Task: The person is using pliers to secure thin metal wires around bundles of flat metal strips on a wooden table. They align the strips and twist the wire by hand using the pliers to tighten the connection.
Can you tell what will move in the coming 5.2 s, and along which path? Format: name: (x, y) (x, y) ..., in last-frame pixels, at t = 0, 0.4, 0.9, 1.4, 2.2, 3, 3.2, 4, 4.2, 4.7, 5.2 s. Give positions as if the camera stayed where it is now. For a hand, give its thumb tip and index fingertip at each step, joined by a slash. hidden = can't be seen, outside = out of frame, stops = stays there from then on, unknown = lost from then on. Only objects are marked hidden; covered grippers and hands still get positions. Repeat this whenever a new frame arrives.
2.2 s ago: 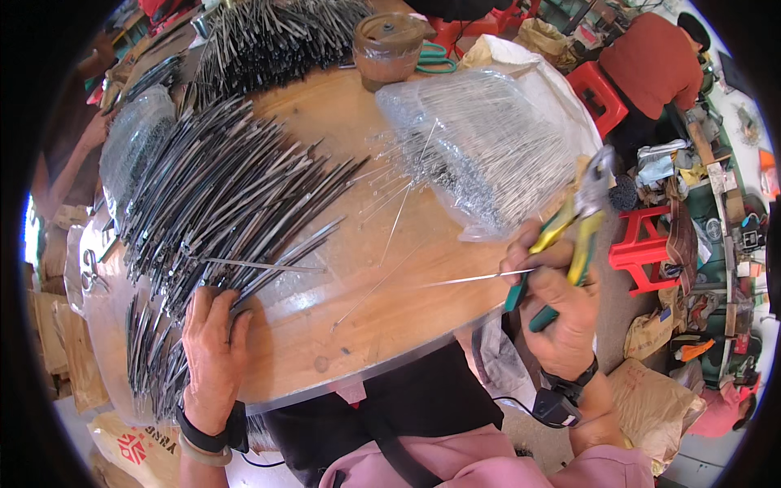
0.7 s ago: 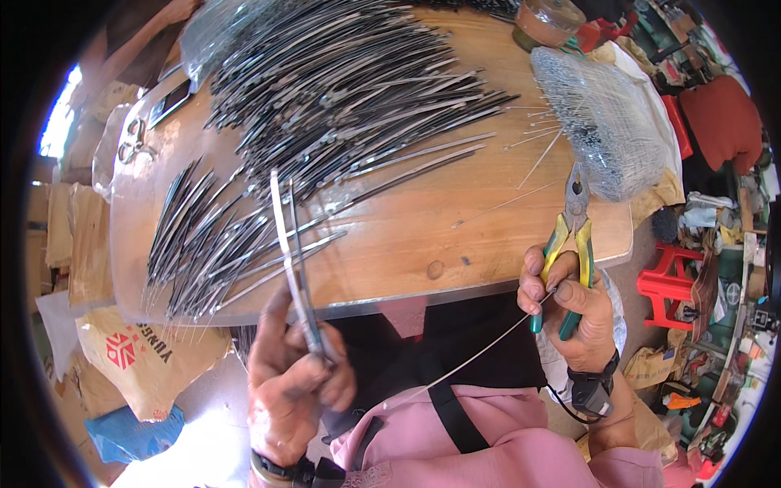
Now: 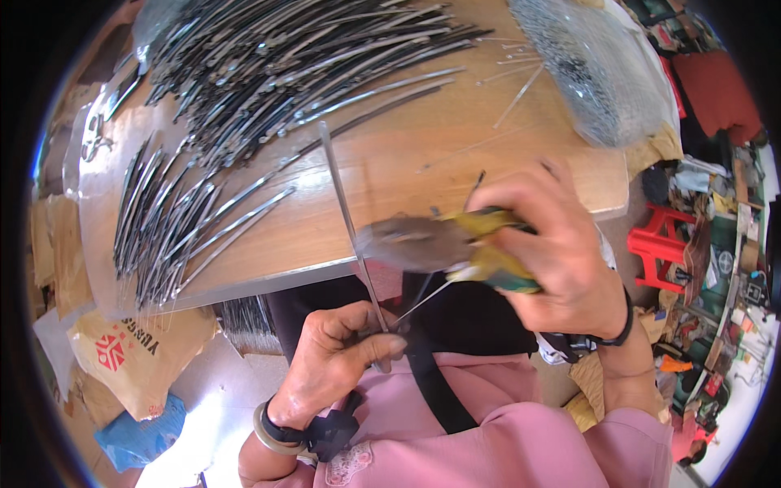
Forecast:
yellow and green pliers: (458, 246) (420, 272) (416, 294) (483, 293) (384, 321) (518, 161) (514, 157) (571, 233) (575, 228) (577, 249) (588, 213)
hinged flat metal strips: (359, 250) (369, 252) (388, 253) (414, 300) (320, 277) hidden hidden hidden hidden hidden hidden
hinged flat metal strips: (348, 126) (348, 126) (348, 126) (348, 126) (348, 126) (348, 126) (348, 126) (348, 126) (348, 126) (348, 126) (378, 115)
thin metal wire: (425, 301) (413, 317) (379, 358) hidden hidden hidden hidden hidden hidden hidden hidden
thin metal wire: (473, 146) (473, 146) (473, 146) (473, 146) (473, 146) hidden hidden (512, 233) (503, 233) (486, 263) hidden
left hand: (400, 338)/(401, 333) (387, 344)/(397, 327) (423, 324)/(419, 313) (405, 304)/(407, 300) (328, 315)/(322, 319) (473, 295)/(487, 215) (478, 268)/(498, 189) (417, 268)/(481, 234) (420, 268)/(472, 235) (380, 235)/(395, 191) (301, 146)/(302, 125)
right hand: (497, 271)/(495, 242) (476, 289)/(466, 266) (467, 305)/(460, 289) (498, 329)/(490, 296) (437, 342)/(434, 313) (536, 193)/(543, 173) (537, 197)/(543, 181) (544, 258)/(559, 237) (544, 251)/(544, 245) (554, 272)/(552, 265) (593, 261)/(575, 255)

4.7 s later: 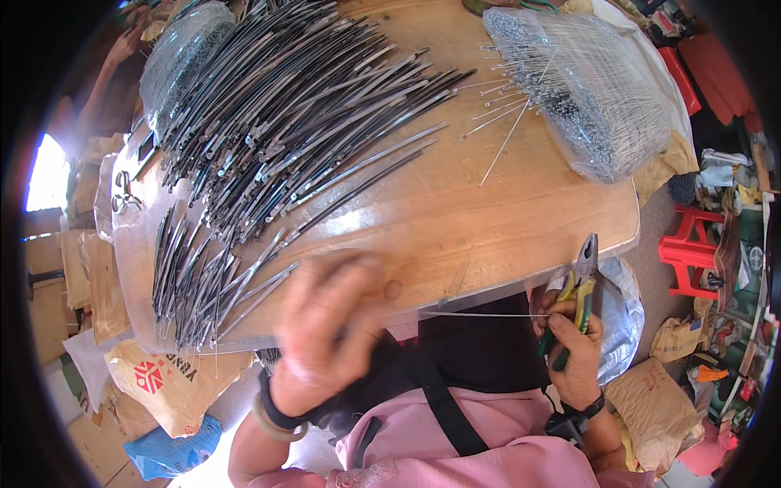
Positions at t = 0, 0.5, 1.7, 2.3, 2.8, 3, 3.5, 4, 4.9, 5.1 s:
yellow and green pliers: (578, 290) (577, 264) (692, 197) (619, 213) (421, 308) (404, 311) (410, 344) (482, 340) (464, 173) (404, 234)
hinged flat metal strips: (348, 199) (360, 187) (306, 236) (338, 337) (388, 325) (385, 326) (380, 325) (374, 362) (235, 294) (234, 300)
thin metal wire: (482, 315) hidden (526, 237) (423, 351) (419, 346) (412, 352) (380, 409) hidden hidden hidden
left hand: (370, 304)/(375, 268) (294, 230)/(291, 213) (303, 329)/(303, 281) (384, 380)/(374, 362) (402, 383)/(398, 377) (398, 388)/(394, 381) (407, 377)/(418, 358) (384, 359)/(391, 352) (212, 319)/(195, 305) (276, 331)/(264, 295)
right hand: (554, 317)/(552, 309) (580, 316)/(565, 307) (625, 230)/(627, 212) (568, 302)/(567, 268) (474, 337)/(466, 308) (464, 335)/(450, 310) (467, 356)/(452, 337) (482, 370)/(480, 344) (518, 195)/(509, 174) (474, 242)/(471, 217)

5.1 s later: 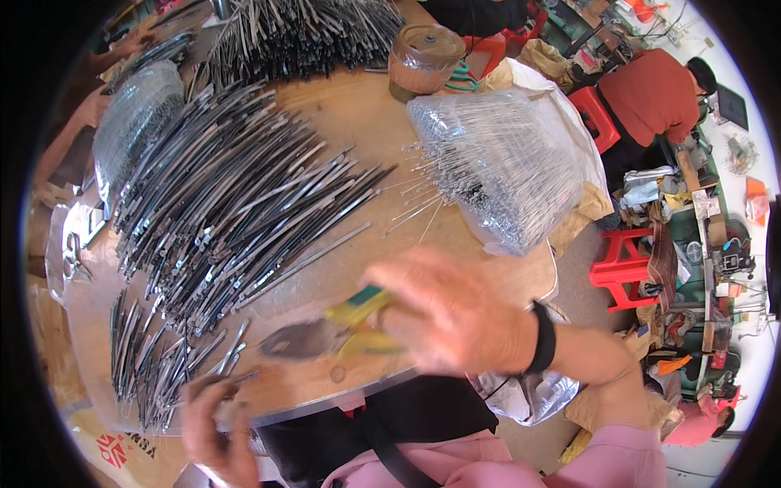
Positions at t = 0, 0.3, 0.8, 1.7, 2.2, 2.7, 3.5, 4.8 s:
yellow and green pliers: (344, 329) (456, 304) (472, 305) (485, 308) (552, 284) (504, 323) (370, 403) (380, 421)
hinged flat metal strips: hidden hidden hidden (193, 363) (316, 396) (306, 400) (275, 415) (333, 413)
thin metal wire: hidden hidden (398, 359) (382, 370) (412, 391) (389, 392) (335, 456) hidden
left hand: (241, 415)/(226, 383) (380, 374)/(382, 332) (330, 371)/(337, 348) (187, 339)/(185, 315) (351, 441)/(345, 417) (337, 430)/(333, 430) (330, 446)/(337, 422) (324, 434)/(315, 432)
right hand: (404, 329)/(399, 311) (393, 407)/(396, 390) (445, 347)/(449, 334) (486, 360)/(479, 358) (505, 354)/(507, 329) (469, 356)/(468, 346) (422, 407)/(399, 394) (420, 443)/(409, 417)

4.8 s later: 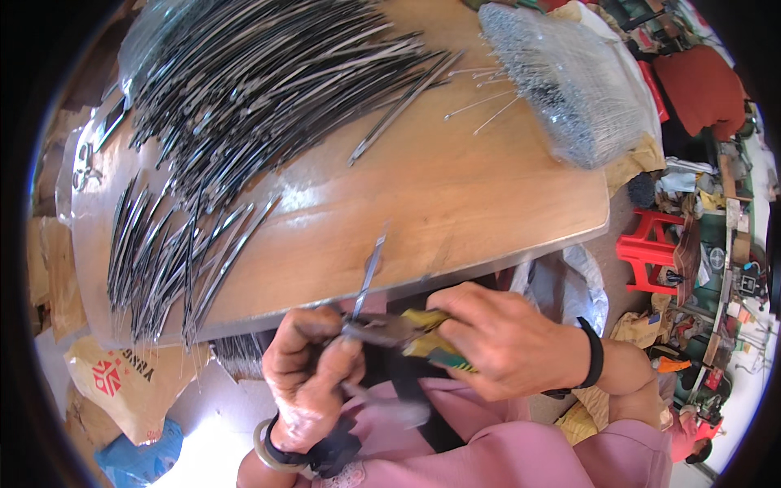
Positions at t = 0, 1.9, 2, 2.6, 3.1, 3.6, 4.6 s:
yellow and green pliers: (412, 334) (329, 312) (342, 321) (453, 131) (699, 109) (619, 194) (421, 275)
hinged flat metal strips: (360, 317) (196, 254) (200, 262) (180, 278) hidden hidden hidden
hinged flat metal strips: (404, 105) (404, 105) (404, 105) (404, 105) (402, 120) (329, 217) (326, 297)
thin metal wire: hidden hidden hidden hidden (631, 123) (514, 202) (405, 331)
left hand: (344, 343)/(333, 339) (240, 243)/(254, 253) (249, 242)/(264, 258) (161, 297)/(142, 273) (342, 165)/(335, 154) (284, 312)/(299, 256) (380, 368)/(380, 364)
right hand: (454, 368)/(449, 332) (355, 347)/(340, 317) (372, 349)/(354, 327) (498, 150)/(504, 141) (673, 136)/(669, 117) (585, 225)/(586, 217) (474, 295)/(465, 270)

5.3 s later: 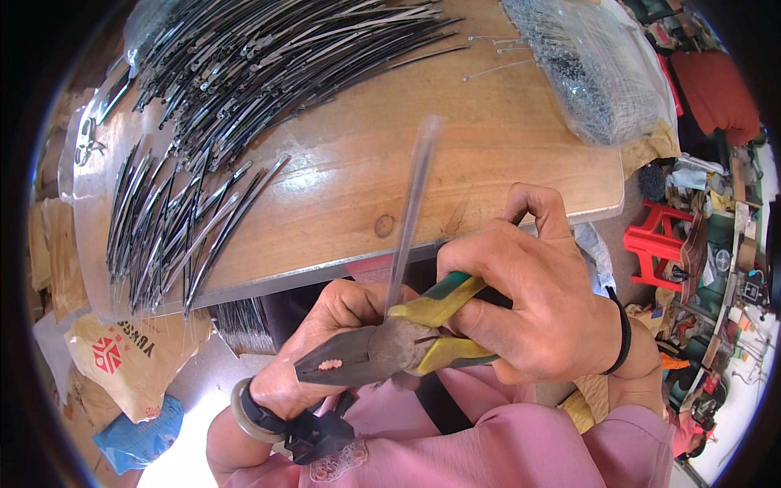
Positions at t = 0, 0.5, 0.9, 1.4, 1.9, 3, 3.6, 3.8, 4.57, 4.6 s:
yellow and green pliers: (415, 342) (485, 287) (469, 302) (453, 306) (446, 302) (440, 289) (428, 287) (427, 285) (447, 291) (447, 291)
hinged flat metal strips: (400, 268) (396, 307) (378, 318) (372, 313) (377, 307) (372, 292) (369, 279) (367, 278) (375, 300) (375, 301)
left hand: (417, 343)/(434, 313) (384, 307)/(386, 302) (375, 316)/(367, 311) (371, 308)/(363, 297) (375, 305)/(367, 293) (372, 289)/(365, 283) (363, 276)/(365, 273) (362, 276)/(362, 274) (376, 297)/(363, 287) (378, 299)/(364, 288)
right hand: (475, 338)/(465, 311) (484, 332)/(507, 287) (482, 343)/(488, 299) (475, 340)/(473, 299) (468, 338)/(467, 296) (458, 325)/(460, 288) (456, 319)/(452, 287) (456, 316)/(450, 285) (461, 342)/(456, 297) (462, 342)/(456, 298)

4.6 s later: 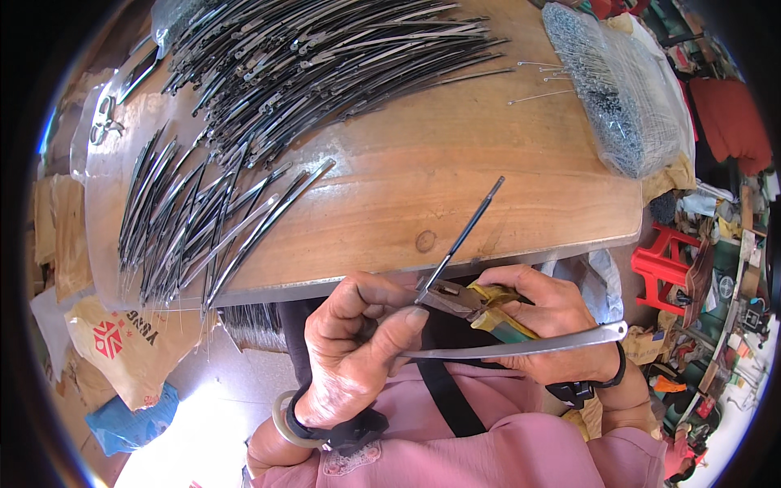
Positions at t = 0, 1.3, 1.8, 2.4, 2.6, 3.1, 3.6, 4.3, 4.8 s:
yellow and green pliers: (478, 307) (522, 207) (515, 206) (513, 205) (515, 204) (540, 324) (492, 333) (474, 287) (547, 187)
hinged flat metal strips: (417, 315) (431, 308) (422, 315) (432, 311) (433, 310) (428, 331) (441, 328) (346, 300) (481, 295)
left hand: (419, 313)/(406, 302) (446, 333)/(453, 328) (435, 316)/(438, 321) (446, 328)/(446, 324) (451, 332)/(452, 330) (423, 326)/(420, 322) (436, 329)/(428, 326) (375, 302)/(361, 294) (454, 340)/(449, 334)
right hand: (489, 357)/(487, 314) (503, 260)/(486, 254) (495, 252)/(485, 247) (492, 256)/(482, 244) (494, 254)/(481, 246) (518, 368)/(520, 336) (496, 375)/(496, 336) (483, 345)/(478, 288) (536, 250)/(507, 237)

